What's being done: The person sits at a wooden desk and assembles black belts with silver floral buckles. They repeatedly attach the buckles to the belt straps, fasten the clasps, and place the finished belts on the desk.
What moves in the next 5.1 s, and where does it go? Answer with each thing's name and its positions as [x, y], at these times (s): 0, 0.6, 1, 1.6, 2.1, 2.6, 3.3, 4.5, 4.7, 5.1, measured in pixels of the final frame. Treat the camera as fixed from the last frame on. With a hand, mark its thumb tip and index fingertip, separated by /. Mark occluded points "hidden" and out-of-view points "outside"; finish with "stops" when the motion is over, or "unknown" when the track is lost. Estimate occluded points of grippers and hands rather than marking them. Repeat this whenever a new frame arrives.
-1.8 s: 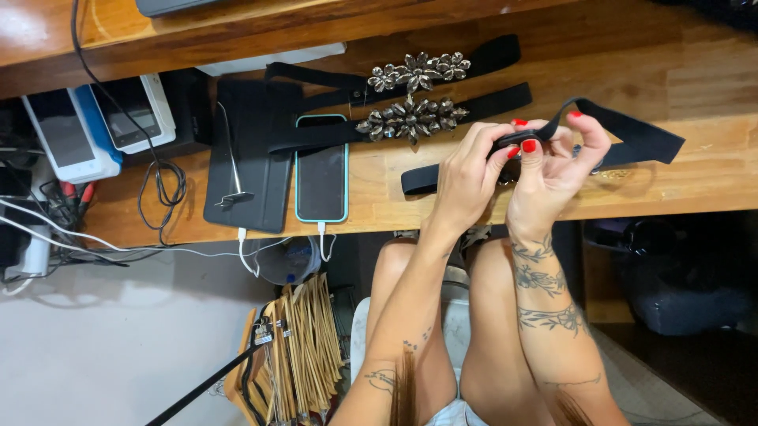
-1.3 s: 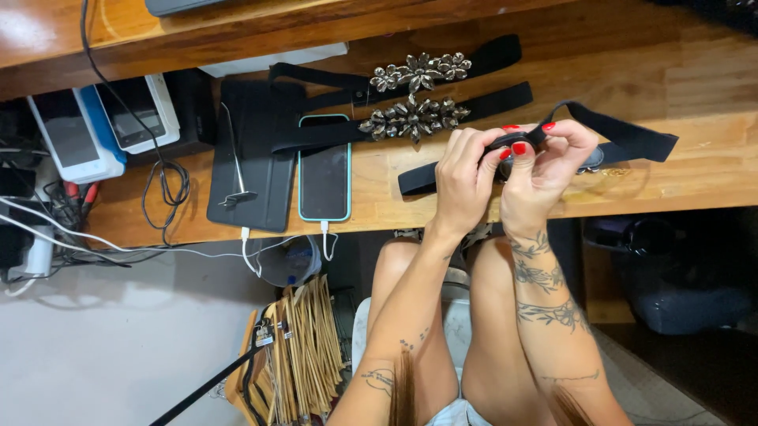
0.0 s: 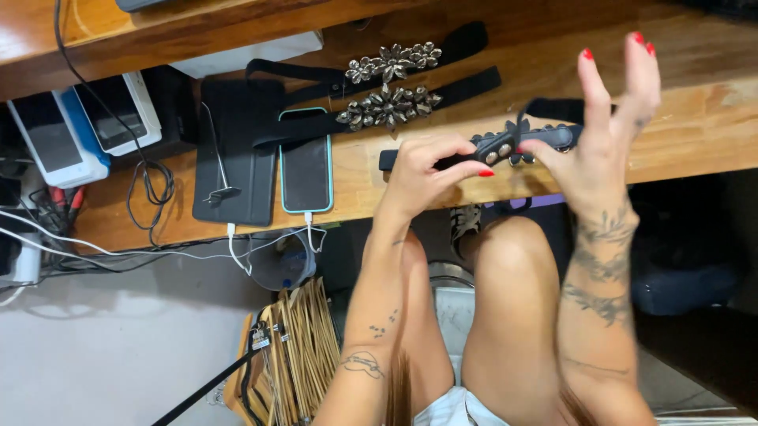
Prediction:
black belt with clear crystal floral buckle: [523, 143] [646, 116] [689, 52] [682, 8] stops
black belt with dark silver floral buckle: [388, 108] [388, 108] [388, 108] [388, 108] [388, 108] [404, 99] [416, 126] [432, 111] [428, 113] [436, 111]
left hand: [488, 169]/[478, 160] [424, 106]/[431, 95] [525, 2]/outside [542, 10]/[547, 0] [279, 122]/[267, 111] [267, 138]/[271, 144] [401, 140]/[386, 111] [390, 95]/[399, 119] [396, 91]/[408, 120] [424, 93]/[431, 124]
right hand: [517, 137]/[574, 63] outside unknown

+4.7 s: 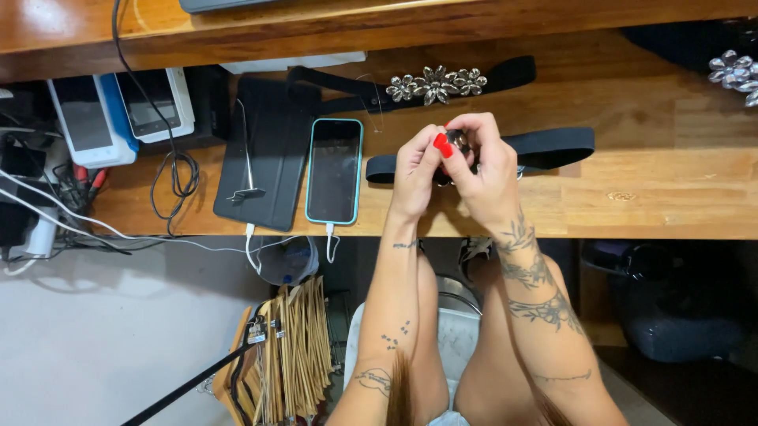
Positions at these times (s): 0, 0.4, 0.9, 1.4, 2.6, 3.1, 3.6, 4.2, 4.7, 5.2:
black belt with dark silver floral buckle: [471, 162] [481, 162] [487, 167] [483, 168] [476, 171] [477, 166] [480, 164] [476, 166] stops
left hand: [441, 133]/[447, 162] [471, 142]/[473, 173] [459, 136]/[464, 161] [451, 137]/[454, 138] [452, 135]/[469, 124] [473, 139]/[468, 124] [476, 145]/[472, 130] [465, 140]/[465, 127] [474, 143]/[472, 121] [476, 144]/[471, 117]
right hand: [441, 144]/[451, 126] [504, 121]/[469, 130] [550, 99]/[548, 80] [551, 122]/[530, 97] [477, 124]/[490, 111] [478, 125]/[476, 108] [482, 128]/[480, 117] [475, 128]/[470, 113] [478, 126]/[483, 110] [478, 130]/[483, 119]

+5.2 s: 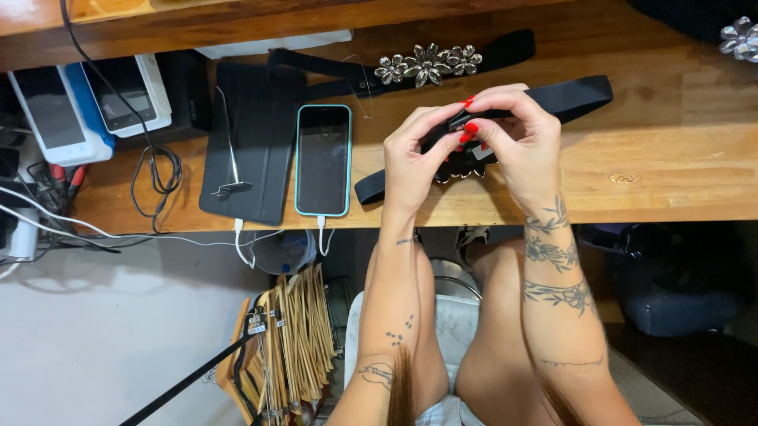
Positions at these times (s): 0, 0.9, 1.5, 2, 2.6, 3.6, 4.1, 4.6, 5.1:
left hand: [467, 130]/[461, 102] [455, 136]/[456, 114] [455, 128]/[446, 107] [456, 124]/[459, 107] stops
right hand: [469, 116]/[474, 103] [465, 123]/[486, 78] [461, 119]/[462, 104] stops

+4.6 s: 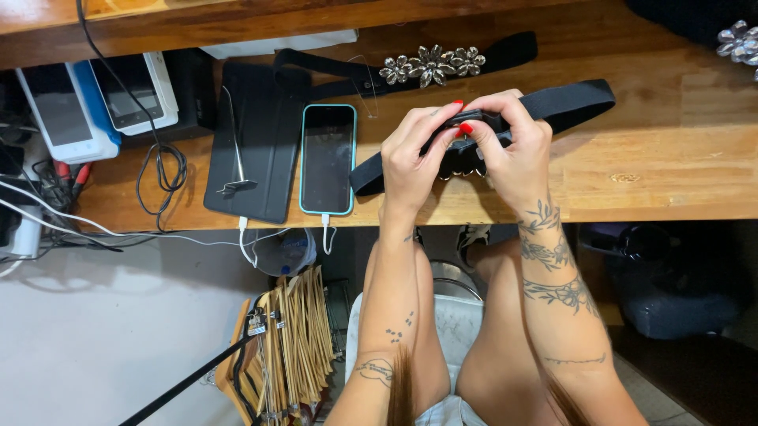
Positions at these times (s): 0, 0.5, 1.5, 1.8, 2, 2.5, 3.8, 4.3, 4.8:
black belt with dark silver floral buckle: [464, 155] [465, 154] [473, 152] [478, 151] [483, 153] [518, 209] outside outside [738, 86]
left hand: [460, 124]/[459, 104] [459, 124]/[460, 103] [463, 127]/[458, 101] [444, 140]/[414, 157] [419, 151]/[385, 175] [434, 231]/[447, 207] [605, 31]/[616, 31] [601, 37]/[605, 39] [370, 80]/[380, 68]
right hand: [464, 115]/[466, 108] [465, 115]/[467, 107] [472, 115]/[475, 109] [519, 116]/[529, 108] [585, 103]/[590, 97] [608, 67]/[622, 49] unknown

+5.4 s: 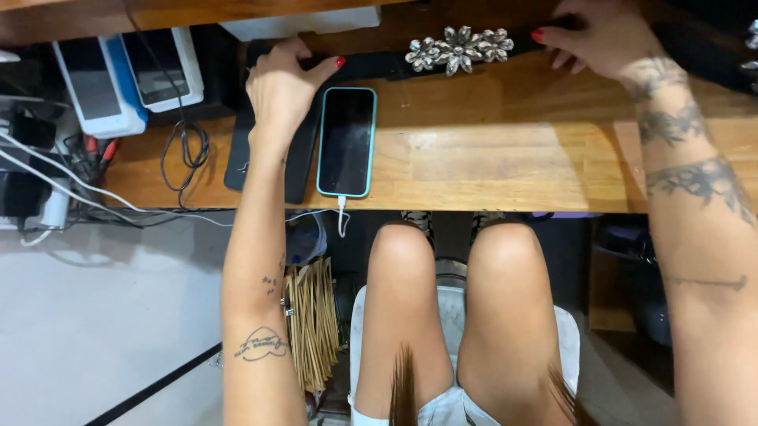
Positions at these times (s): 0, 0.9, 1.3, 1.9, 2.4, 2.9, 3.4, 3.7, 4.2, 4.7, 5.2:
black belt with silver floral buckle: [458, 50] [487, 138] [482, 130] [486, 129] [488, 134] [497, 132] [495, 134] [492, 136] stops
left hand: [336, 61]/[308, 63] [429, 150]/[423, 149] [470, 83]/[467, 84] [437, 102]/[450, 121] [468, 109]/[471, 138] [462, 117]/[463, 140] [422, 97]/[429, 112] [436, 88]/[452, 83] [458, 90]/[472, 87] [479, 102]/[475, 92] [495, 109]/[483, 101]
right hand: [539, 33]/[545, 32] [536, 128]/[535, 107] [467, 137]/[472, 116] [431, 128]/[446, 88] [479, 108]/[467, 104] [547, 82]/[509, 89] [578, 71]/[574, 53] [538, 75]/[525, 72] [488, 90]/[496, 68] [495, 88]/[497, 68] [503, 80]/[499, 62]

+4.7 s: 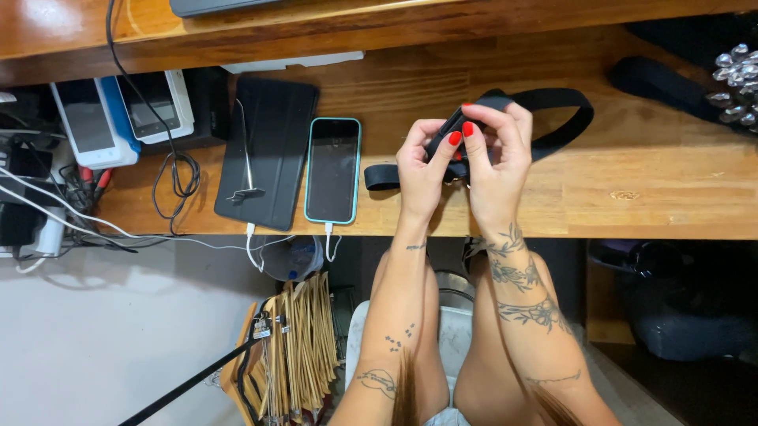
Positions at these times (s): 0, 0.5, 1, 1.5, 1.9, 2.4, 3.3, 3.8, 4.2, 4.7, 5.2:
black belt with silver floral buckle: [462, 166] [466, 165] [466, 166] [466, 165] [464, 166] [463, 165] [470, 168] [431, 193] [472, 236] [745, 183] outside
left hand: [456, 133]/[452, 123] [470, 141]/[460, 132] [438, 133]/[465, 131] [455, 135]/[461, 123] [458, 136]/[464, 130] [456, 139]/[457, 139] [425, 163]/[401, 187] [244, 212]/[254, 212] [260, 171]/[268, 147] [600, 106]/[588, 92] [610, 118]/[604, 107]
right hand: [468, 122]/[469, 104] [474, 116]/[470, 98] [468, 119]/[469, 103] [465, 121]/[465, 108] [471, 121]/[464, 111] [472, 125]/[469, 122] [534, 133]/[521, 101] [493, 172]/[506, 97] [584, 269]/[584, 272] outside outside

